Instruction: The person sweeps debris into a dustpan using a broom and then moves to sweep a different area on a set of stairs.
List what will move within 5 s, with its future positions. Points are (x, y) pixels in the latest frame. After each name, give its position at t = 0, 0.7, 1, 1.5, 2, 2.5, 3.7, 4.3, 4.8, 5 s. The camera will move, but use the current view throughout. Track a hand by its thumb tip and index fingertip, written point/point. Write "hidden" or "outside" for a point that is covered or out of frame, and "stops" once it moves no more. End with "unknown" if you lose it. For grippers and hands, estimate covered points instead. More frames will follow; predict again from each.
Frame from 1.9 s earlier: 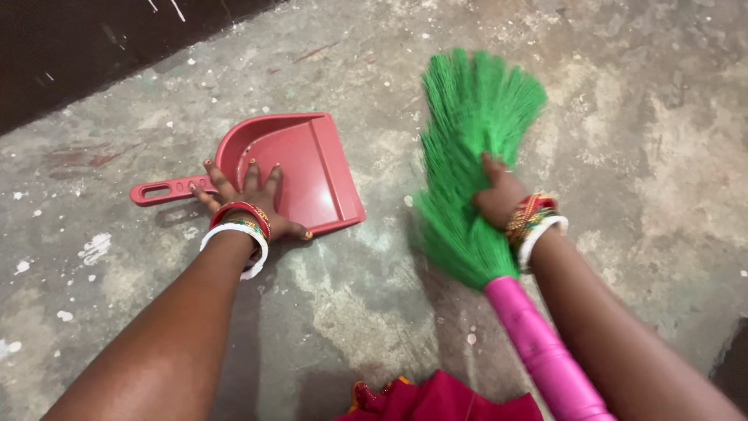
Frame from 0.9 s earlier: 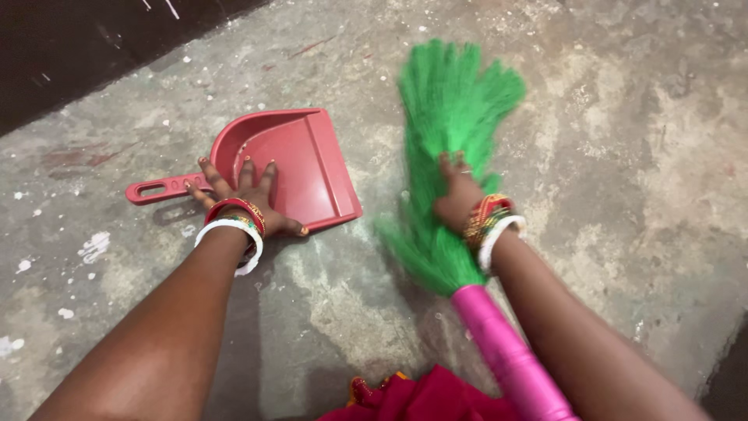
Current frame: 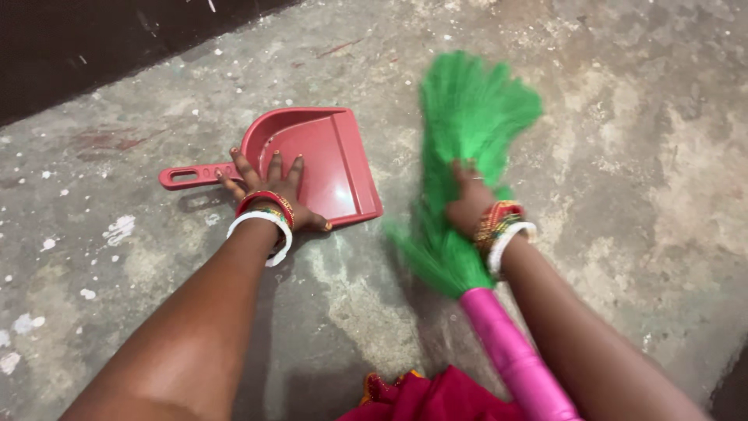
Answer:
green broom with pink handle: (459, 237) (459, 226) (369, 247) (437, 220) (364, 249) (376, 233) (384, 194) (420, 181) (380, 221) (437, 187)
red plastic dustpan: (306, 167) (262, 168) (239, 164) (231, 163) (231, 166) (226, 165) (236, 169) (199, 195) (195, 208) (194, 208)
left hand: (328, 230)/(297, 156) (285, 232)/(254, 150) (268, 232)/(229, 158) (259, 233)/(220, 151) (263, 233)/(224, 153) (254, 239)/(215, 159) (278, 235)/(225, 169) (245, 254)/(185, 187) (246, 268)/(183, 198) (246, 268)/(184, 202)
right hand: (454, 208)/(458, 158) (459, 195)/(466, 147) (360, 218)/(352, 160) (443, 189)/(445, 141) (358, 218)/(346, 160) (366, 200)/(353, 142) (381, 165)/(366, 112) (411, 153)/(406, 106) (375, 190)/(360, 143) (432, 170)/(432, 121)

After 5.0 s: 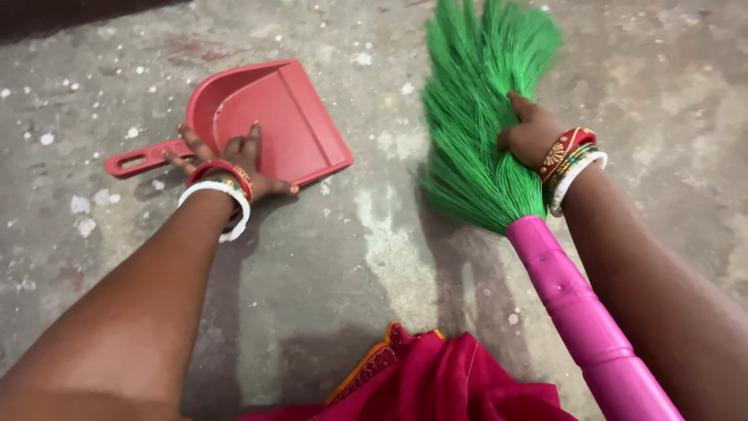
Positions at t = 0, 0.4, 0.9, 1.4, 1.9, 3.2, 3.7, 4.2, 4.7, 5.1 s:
green broom with pink handle: (498, 160) (390, 203) (503, 164) (369, 228) (462, 190) (401, 218) (428, 210) (456, 195) (384, 223) (439, 197)
right hand: (498, 141)/(509, 91) (391, 175)/(382, 116) (503, 141)/(513, 95) (360, 199)/(348, 141) (446, 177)/(463, 113) (399, 193)/(392, 128) (420, 185)/(423, 125) (458, 172)/(465, 112) (376, 191)/(369, 130) (441, 173)/(443, 113)

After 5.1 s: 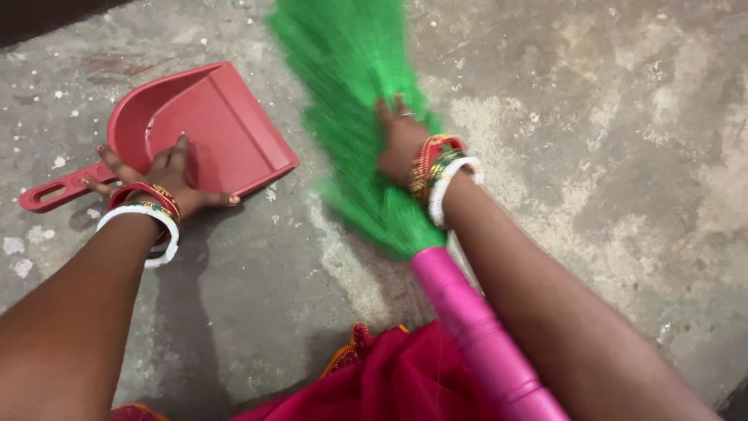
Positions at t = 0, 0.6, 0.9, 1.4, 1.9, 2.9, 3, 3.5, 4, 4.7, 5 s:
green broom with pink handle: (392, 187) (304, 229) (381, 184) (349, 208) (457, 182) (485, 200) (442, 223) (432, 188) (377, 234) (426, 225) (378, 226)
right hand: (389, 163)/(384, 99) (297, 197)/(276, 133) (379, 159)/(373, 94) (339, 182)/(328, 120) (457, 150)/(462, 96) (466, 181)/(489, 110) (428, 201)/(429, 136) (433, 156)/(427, 85) (369, 204)/(365, 135) (414, 195)/(421, 126) (374, 190)/(356, 124)

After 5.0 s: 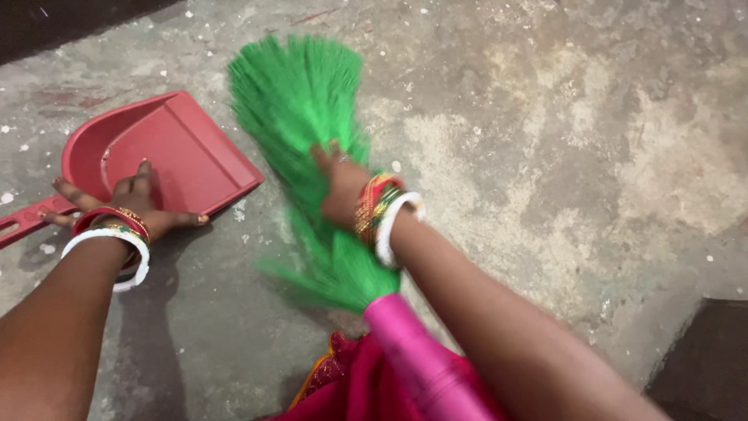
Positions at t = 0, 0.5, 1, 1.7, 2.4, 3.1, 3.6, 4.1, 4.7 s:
green broom with pink handle: (345, 237) (453, 243) (407, 264) (416, 256) (445, 234) (464, 216) (351, 266) (393, 253) (451, 214)
red plastic dustpan: (153, 163) (152, 162) (154, 162) (173, 167) (173, 168) (179, 166) stops
left hand: (205, 225)/(141, 161) (209, 224)/(141, 158) (209, 225)/(142, 160) (210, 237)/(162, 157) (212, 235)/(164, 157) (218, 234)/(168, 157) (220, 237)/(169, 160) (216, 238)/(165, 161) (219, 238)/(171, 163)
right hand: (339, 204)/(317, 144) (444, 203)/(442, 156) (378, 233)/(354, 178) (399, 222)/(388, 172) (434, 201)/(428, 152) (451, 182)/(445, 127) (338, 221)/(315, 158) (385, 217)/(368, 167) (438, 179)/(428, 124)

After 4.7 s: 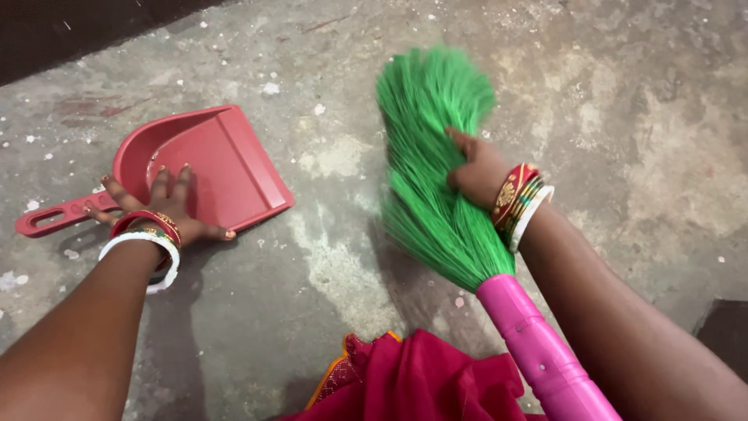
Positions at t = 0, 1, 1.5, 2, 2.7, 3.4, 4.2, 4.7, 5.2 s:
green broom with pink handle: (460, 215) (409, 248) (432, 206) (352, 266) (375, 260) (405, 253) (416, 241) (412, 212) (380, 251)
right hand: (447, 181)/(436, 127) (399, 206)/(386, 158) (430, 169)/(423, 108) (337, 229)/(311, 174) (363, 224)/(346, 175) (395, 215)/(382, 166) (408, 203)/(397, 155) (408, 173)/(394, 113) (369, 211)/(352, 162)

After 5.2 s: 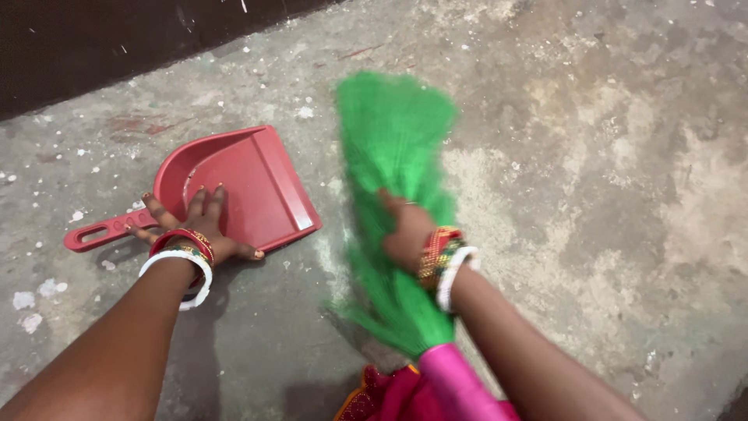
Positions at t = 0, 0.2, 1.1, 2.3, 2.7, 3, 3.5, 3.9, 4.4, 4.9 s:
green broom with pink handle: (404, 280) (367, 292) (378, 281) (493, 239) (377, 285) (465, 230) (380, 282) (478, 229) (367, 287) (465, 260)
right hand: (397, 239)/(382, 189) (362, 247)/(338, 190) (371, 238)/(351, 176) (490, 200)/(488, 148) (371, 240)/(351, 185) (461, 189)/(459, 128) (374, 242)/(352, 185) (478, 192)/(473, 130) (360, 247)/(337, 188) (458, 223)/(455, 169)

